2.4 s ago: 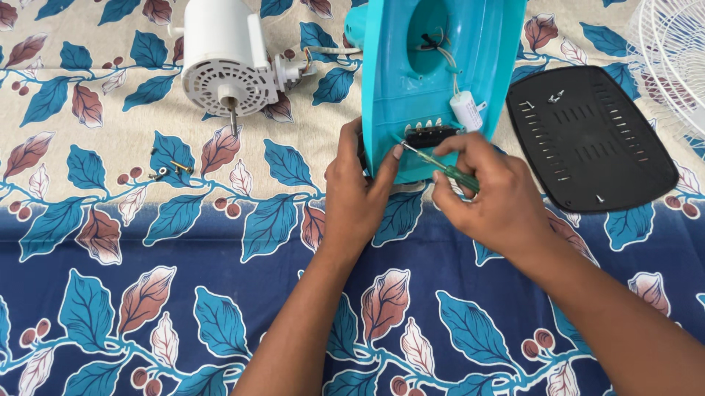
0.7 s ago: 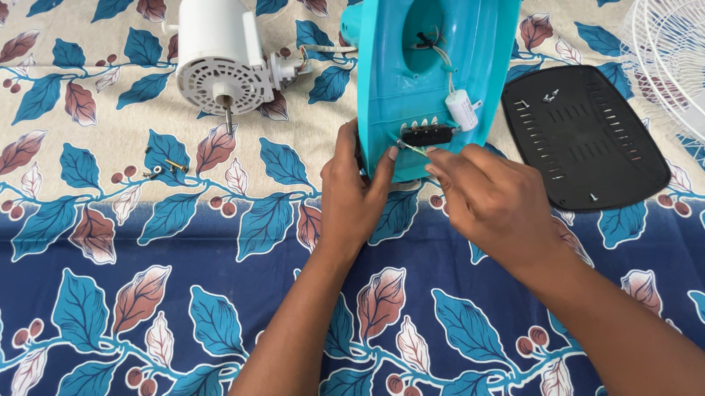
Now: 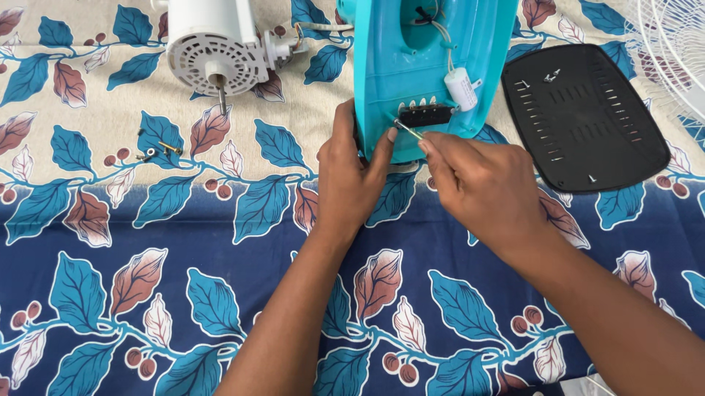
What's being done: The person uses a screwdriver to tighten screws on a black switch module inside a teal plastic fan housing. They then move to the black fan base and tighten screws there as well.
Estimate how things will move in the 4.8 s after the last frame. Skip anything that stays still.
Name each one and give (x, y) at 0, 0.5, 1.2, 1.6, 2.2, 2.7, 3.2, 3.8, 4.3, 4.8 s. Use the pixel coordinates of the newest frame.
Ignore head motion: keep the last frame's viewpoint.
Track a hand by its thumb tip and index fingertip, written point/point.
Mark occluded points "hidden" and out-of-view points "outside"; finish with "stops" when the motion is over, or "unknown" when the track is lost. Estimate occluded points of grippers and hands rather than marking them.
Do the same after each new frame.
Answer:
right hand: (426, 149)/(426, 140) (430, 153)/(435, 133) (436, 149)/(433, 129) (436, 152)/(432, 134) (426, 154)/(422, 131) (422, 148)/(425, 136) (426, 144)/(424, 134) (430, 141)/(422, 137) (433, 138)/(420, 139) (435, 137)/(424, 136)

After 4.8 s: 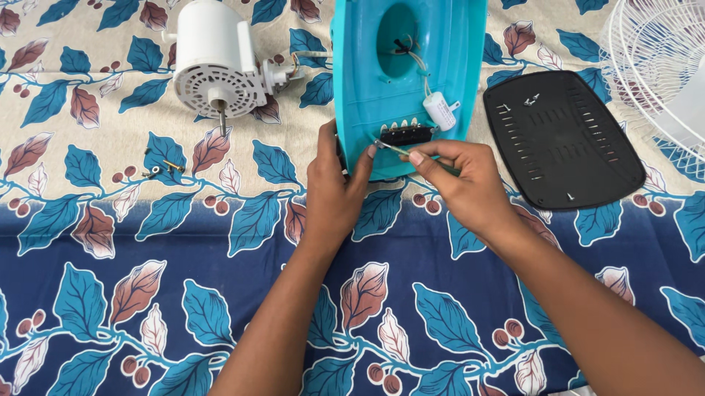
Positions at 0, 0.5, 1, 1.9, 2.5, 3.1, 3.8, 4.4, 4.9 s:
teal plastic fan housing: (407, 79) (397, 77) (415, 68) (397, 70) (391, 73) (389, 75) (394, 73) stops
green-handled screwdriver: (418, 158) (570, 96) (584, 185) (542, 154) (472, 133) (473, 131) (463, 133) stops
left hand: (372, 147)/(349, 121) (362, 150)/(336, 111) (424, 155)/(432, 119) (432, 143)/(435, 119) (430, 145)/(429, 120) (433, 142)/(429, 119) (434, 130)/(432, 116) (430, 131)/(430, 121) (430, 133)/(429, 124)
right hand: (414, 156)/(405, 155) (556, 111)/(554, 116) (575, 198)/(582, 188) (526, 164)/(532, 156) (457, 135)/(462, 128) (455, 130)/(459, 125) (450, 138)/(450, 131) (446, 141)/(446, 135) (445, 141)/(446, 136)

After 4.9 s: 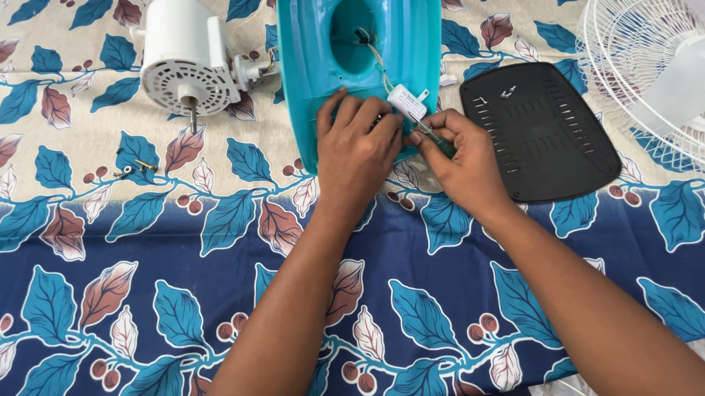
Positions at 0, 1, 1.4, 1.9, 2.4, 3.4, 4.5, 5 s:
teal plastic fan housing: (360, 68) (360, 69) (360, 67) (365, 71) (373, 62) stops
green-handled screwdriver: (432, 134) (434, 135) (442, 128) (448, 122) (454, 124) (447, 118) (432, 130) (438, 126)
left hand: (400, 131)/(398, 123) (397, 125)/(392, 121) (397, 127)/(392, 120) (362, 114)/(337, 81) (322, 101)/(304, 83) (341, 108)/(335, 92) (345, 112)/(335, 91) (346, 113)/(334, 91)
right hand: (418, 139)/(418, 134) (416, 140)/(416, 133) (416, 134)/(418, 128) (418, 138)/(420, 128) (420, 129)/(423, 121) (418, 128)/(422, 120) (416, 133)/(413, 116) (417, 128)/(423, 115)

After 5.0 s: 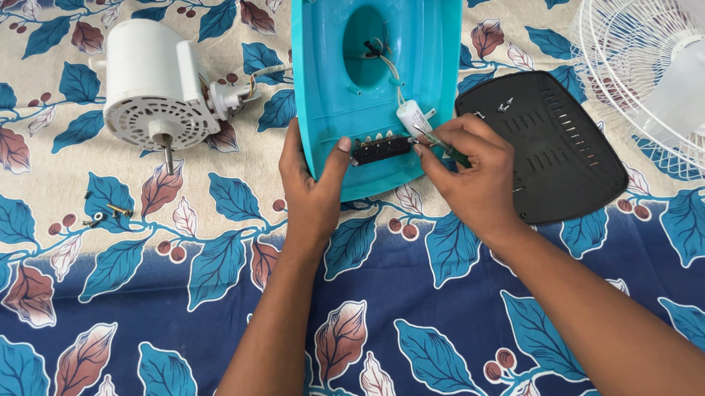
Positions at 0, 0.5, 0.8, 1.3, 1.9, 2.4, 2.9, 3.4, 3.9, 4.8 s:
green-handled screwdriver: (444, 147) (446, 148) (438, 151) (435, 151) (436, 149) (438, 149) (435, 150) (432, 150) (464, 136) (460, 150)
right hand: (421, 150)/(428, 137) (421, 152)/(429, 138) (421, 151)/(423, 138) (421, 151)/(421, 139) (420, 151)/(423, 135) (420, 151)/(426, 138) (419, 153)/(425, 139) (420, 152)/(421, 139) (444, 142)/(454, 123) (453, 158)/(454, 143)

